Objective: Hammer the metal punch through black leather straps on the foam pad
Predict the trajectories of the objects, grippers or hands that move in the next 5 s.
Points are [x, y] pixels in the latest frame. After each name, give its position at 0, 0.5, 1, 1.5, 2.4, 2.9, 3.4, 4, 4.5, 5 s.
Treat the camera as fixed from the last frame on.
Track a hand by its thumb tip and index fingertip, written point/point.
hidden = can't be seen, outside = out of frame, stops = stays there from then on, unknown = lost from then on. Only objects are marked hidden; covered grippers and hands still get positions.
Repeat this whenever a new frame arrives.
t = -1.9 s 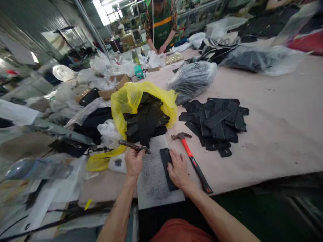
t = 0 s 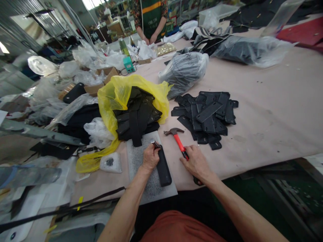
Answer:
metal punch: [156, 145] [157, 142] [158, 145] [157, 142] [146, 139] [147, 145] stops
claw hammer with red and black handle: [184, 152] [186, 149] [185, 149] [190, 139] [191, 150] stops
left hand: [157, 149]/[160, 145] [157, 149]/[159, 148] [157, 149]/[159, 148] [157, 149]/[159, 148] [152, 143]/[154, 142] [153, 149]/[155, 147] stops
right hand: [183, 156]/[183, 151] [185, 148]/[186, 154] [182, 154]/[191, 160] [187, 149]/[193, 155] [163, 169]/[162, 154] [164, 157]/[161, 151] [161, 150]/[160, 149] [161, 150]/[158, 149] [161, 149]/[159, 151] [165, 148]/[164, 148]

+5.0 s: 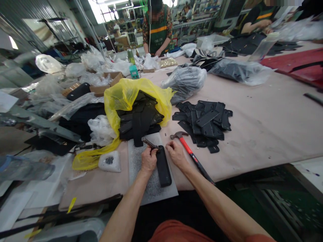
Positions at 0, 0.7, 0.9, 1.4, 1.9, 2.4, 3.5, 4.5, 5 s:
metal punch: [149, 143] [153, 149] [151, 146] [158, 145] [159, 143] [160, 144] [159, 143] [145, 141] [147, 140]
claw hammer with red and black handle: [191, 153] [191, 153] [191, 153] [191, 153] [191, 154] [193, 146] [194, 146] [192, 155] [192, 155]
right hand: [167, 147]/[166, 148] [165, 165]/[164, 154] [165, 165]/[164, 154] [174, 159]/[175, 149] [187, 157]/[190, 157] [193, 149]/[199, 154] [194, 149]/[197, 156] [160, 165]/[163, 151] [162, 150]/[161, 151]

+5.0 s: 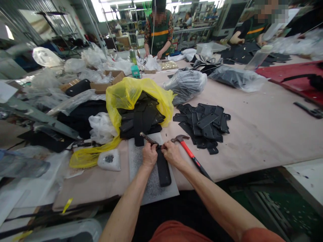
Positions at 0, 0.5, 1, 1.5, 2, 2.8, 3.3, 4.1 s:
metal punch: [149, 139] [154, 142] [150, 140] [149, 140] [147, 142] [147, 142] [147, 148] [151, 152]
black leather strap: [163, 167] [163, 166] [163, 166] [163, 166] [161, 163] [161, 159] [159, 149] [157, 147]
left hand: [154, 145]/[155, 143] [156, 145]/[157, 145] [155, 145]/[155, 145] [155, 145]/[156, 145] [153, 144]/[154, 143] [153, 144]/[154, 143] [156, 151]/[157, 149] [159, 155]/[161, 154]
right hand: [163, 149]/[163, 150] [169, 148]/[169, 149] [192, 165]/[194, 174] [217, 207]/[215, 214] [164, 172]/[160, 158] [164, 167]/[164, 153] [167, 159]/[166, 149] [167, 162]/[166, 155]

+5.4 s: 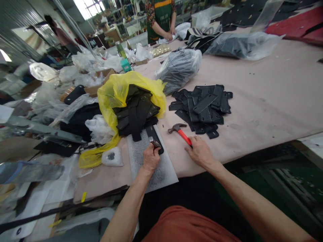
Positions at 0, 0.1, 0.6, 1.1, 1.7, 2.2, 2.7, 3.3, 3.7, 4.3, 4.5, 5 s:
metal punch: [154, 143] [154, 142] [157, 142] [157, 142] [157, 144] [154, 142] [143, 143] [142, 144] [143, 146] [145, 147] stops
claw hammer with red and black handle: [191, 144] [191, 145] [188, 130] [215, 105] [190, 136] [186, 142] [191, 146] stops
left hand: [156, 148]/[159, 145] [156, 148]/[159, 145] [157, 149]/[159, 147] [157, 149]/[159, 147] [157, 149]/[159, 147] [157, 148]/[159, 146] [150, 146]/[152, 144] [149, 147]/[151, 145] [150, 148]/[153, 145] [154, 148]/[155, 146] stops
right hand: [188, 145]/[188, 140] [189, 145]/[188, 142] [184, 129]/[186, 137] [196, 121]/[195, 129] [178, 139]/[189, 142] [182, 142]/[181, 140] [163, 149]/[157, 143] [161, 138]/[158, 136] [160, 140]/[157, 136] [166, 148]/[160, 139] stops

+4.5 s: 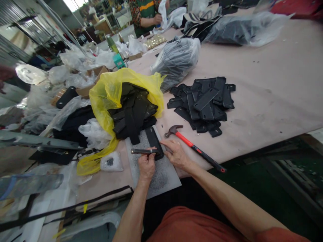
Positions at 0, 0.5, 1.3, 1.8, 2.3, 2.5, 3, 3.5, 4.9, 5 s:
metal punch: [144, 151] [145, 152] [145, 152] [145, 152] [145, 152] [146, 151] [149, 151] [150, 150] [158, 149] [157, 147]
claw hammer with red and black handle: [193, 146] [193, 146] [193, 146] [193, 146] [193, 146] [193, 146] [193, 146] [192, 145] [186, 154] [187, 124]
right hand: [167, 152]/[160, 142] [167, 152]/[160, 142] [167, 152]/[160, 141] [167, 152]/[160, 141] [167, 151]/[160, 142] [167, 151]/[161, 142] [167, 152]/[160, 142] [190, 149]/[191, 144] [177, 159]/[194, 164] [184, 146]/[196, 153]

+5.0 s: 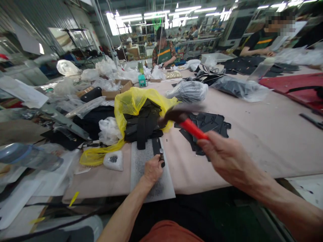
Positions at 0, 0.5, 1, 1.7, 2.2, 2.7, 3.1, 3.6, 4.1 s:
metal punch: [161, 155] [161, 155] [158, 157] [147, 153] [143, 152] stops
claw hammer with red and black handle: [201, 136] [196, 155] [188, 162] stops
black leather strap: [157, 149] [157, 149] [157, 150] [158, 153] [159, 153] [163, 154] [169, 141] [173, 141] [204, 127]
left hand: [160, 161]/[161, 160] [160, 161]/[162, 160] [160, 160]/[162, 157] [153, 157]/[155, 156] [150, 156]/[151, 155] [149, 156]/[150, 157] [150, 156]/[151, 156] [150, 156]/[151, 155] [151, 156]/[150, 153]
right hand: [199, 146]/[204, 155] [193, 155]/[196, 163] [166, 167]/[163, 157] [168, 161]/[164, 152] [164, 157]/[165, 150] [169, 159]/[169, 159] [173, 149]/[175, 149] [176, 150]/[178, 149] [210, 130]/[211, 128]

